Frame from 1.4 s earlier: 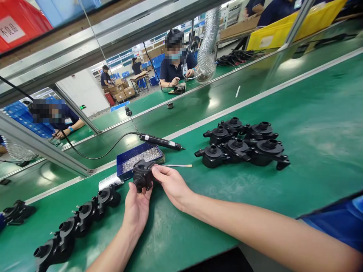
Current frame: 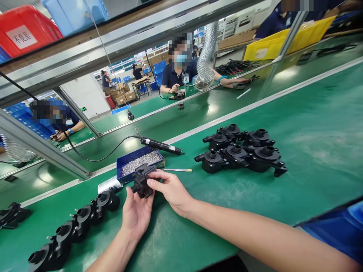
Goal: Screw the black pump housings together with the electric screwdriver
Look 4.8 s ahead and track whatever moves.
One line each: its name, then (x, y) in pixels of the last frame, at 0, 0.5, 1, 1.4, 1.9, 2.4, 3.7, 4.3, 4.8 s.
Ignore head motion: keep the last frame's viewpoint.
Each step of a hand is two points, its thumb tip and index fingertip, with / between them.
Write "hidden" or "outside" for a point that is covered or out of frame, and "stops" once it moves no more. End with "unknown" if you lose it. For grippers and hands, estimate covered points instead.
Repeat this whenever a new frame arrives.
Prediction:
black pump housing: (143, 181) (143, 181) (138, 180) (133, 185) (134, 188) (153, 212) (159, 211) (157, 212) (156, 213)
black electric screwdriver: (161, 146) (161, 146) (161, 146) (161, 146) (161, 146) (161, 150) (139, 169) (132, 176) (134, 171)
left hand: (130, 183)/(140, 175) (133, 183)/(141, 178) (136, 188)/(131, 184) (126, 187)/(126, 183) (131, 185)/(131, 177) (154, 207)/(156, 200) (159, 201)/(155, 200) stops
right hand: (146, 180)/(146, 175) (147, 180)/(149, 177) (147, 179)/(150, 181) (144, 188)/(150, 193) (140, 196)/(154, 200) (148, 152)/(148, 140) (134, 151)/(122, 156) (98, 185)/(116, 172) (108, 175)/(119, 168)

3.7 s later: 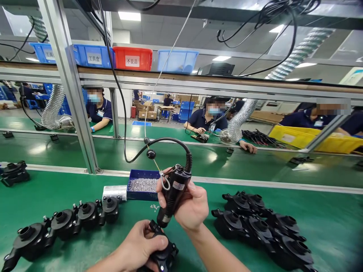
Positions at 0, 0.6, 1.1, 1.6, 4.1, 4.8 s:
black pump housing: (162, 249) (163, 250) (163, 251) (162, 253) (150, 235) (160, 242)
black electric screwdriver: (174, 196) (169, 200) (166, 194) (164, 194) (162, 202) (173, 190)
left hand: (168, 238)/(159, 232) (169, 236)/(162, 234) (172, 237)/(162, 231) (170, 241)/(161, 232) (158, 212)/(152, 213) (167, 251)/(159, 224)
right hand: (187, 180)/(167, 177) (147, 195)/(156, 189) (148, 187)/(156, 185) (146, 191)/(152, 185) (142, 201)/(151, 195) (157, 183)/(161, 183)

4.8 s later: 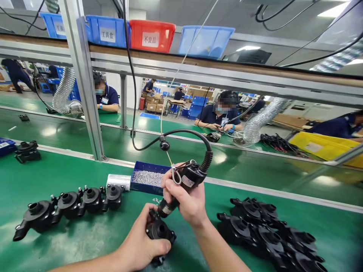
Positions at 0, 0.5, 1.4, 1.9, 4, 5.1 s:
black pump housing: (161, 236) (160, 237) (167, 248) (163, 240) hidden (248, 239)
black pump housing: (40, 216) (40, 216) (40, 216) (40, 216) (147, 242) (174, 243)
black electric screwdriver: (181, 187) (178, 187) (185, 162) (185, 184) (184, 179) (184, 179)
left hand: (167, 245)/(161, 218) (166, 249)/(160, 222) outside/(138, 234) (179, 259)/(172, 234) (155, 254)/(154, 228) (156, 213)/(158, 214)
right hand: (166, 179)/(170, 179) (161, 178)/(168, 179) (181, 161)/(183, 162) (187, 194)/(186, 184) (175, 218)/(167, 213) (166, 210)/(162, 205)

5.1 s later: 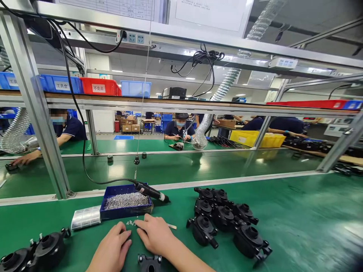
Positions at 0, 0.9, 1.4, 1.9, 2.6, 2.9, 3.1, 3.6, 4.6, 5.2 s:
black pump housing: (150, 264) (145, 264) (141, 264) (137, 262) (132, 253) (126, 233) (120, 220) (122, 219) (123, 239) (128, 260)
black electric screwdriver: (153, 193) (153, 193) (153, 193) (153, 193) (153, 193) (153, 193) (153, 193) (153, 193) (151, 190) (144, 195)
right hand: (140, 230)/(137, 226) (146, 229)/(142, 232) (139, 236)/(137, 245) (140, 229)/(136, 236) (140, 213)/(138, 221) (143, 215)/(141, 223) (134, 222)/(134, 235) (133, 223)/(132, 234) (141, 194)/(143, 183) (130, 187)/(138, 178)

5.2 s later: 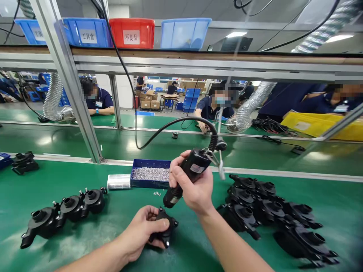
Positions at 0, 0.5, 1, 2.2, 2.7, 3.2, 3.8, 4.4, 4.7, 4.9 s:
black pump housing: (162, 227) (164, 230) (163, 230) hidden hidden (154, 215) (168, 229) stops
black electric screwdriver: (187, 176) (178, 182) (176, 181) (167, 191) (165, 191) (165, 191) (173, 180) (171, 182) (183, 167) (178, 161)
right hand: (174, 166)/(182, 157) (161, 190)/(163, 177) (158, 176)/(164, 173) (145, 202)/(153, 188) (144, 193)/(149, 186) (146, 188)/(154, 182) (159, 174)/(166, 168) (155, 177)/(162, 176) (166, 159)/(172, 159) (169, 161)/(172, 161)

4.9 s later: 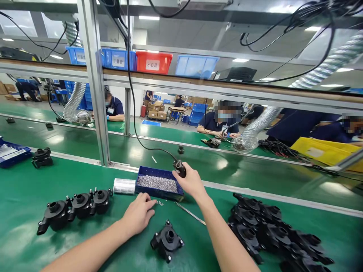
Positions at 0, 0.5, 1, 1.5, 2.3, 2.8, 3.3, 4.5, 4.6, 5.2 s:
black pump housing: (167, 241) (167, 241) (167, 241) (160, 240) (163, 234) (163, 232) (161, 228) (155, 195) (157, 196) (159, 195)
black electric screwdriver: (183, 172) (187, 180) stops
left hand: (153, 211)/(158, 205) (149, 214)/(152, 219) (150, 220)/(154, 222) (153, 219)/(156, 226) (160, 233)/(153, 236) (161, 227)/(154, 230) (163, 219)/(155, 224) (147, 191)/(151, 188) (149, 194)/(154, 189) (151, 193)/(157, 191)
right hand: (175, 171)/(178, 172) (170, 203)/(167, 202) (172, 210)/(171, 212) (166, 224)/(163, 231) (166, 220)/(164, 225) (167, 216)/(164, 221) (166, 216)/(164, 220) (171, 196)/(167, 208) (172, 195)/(169, 207) (175, 196)/(168, 202)

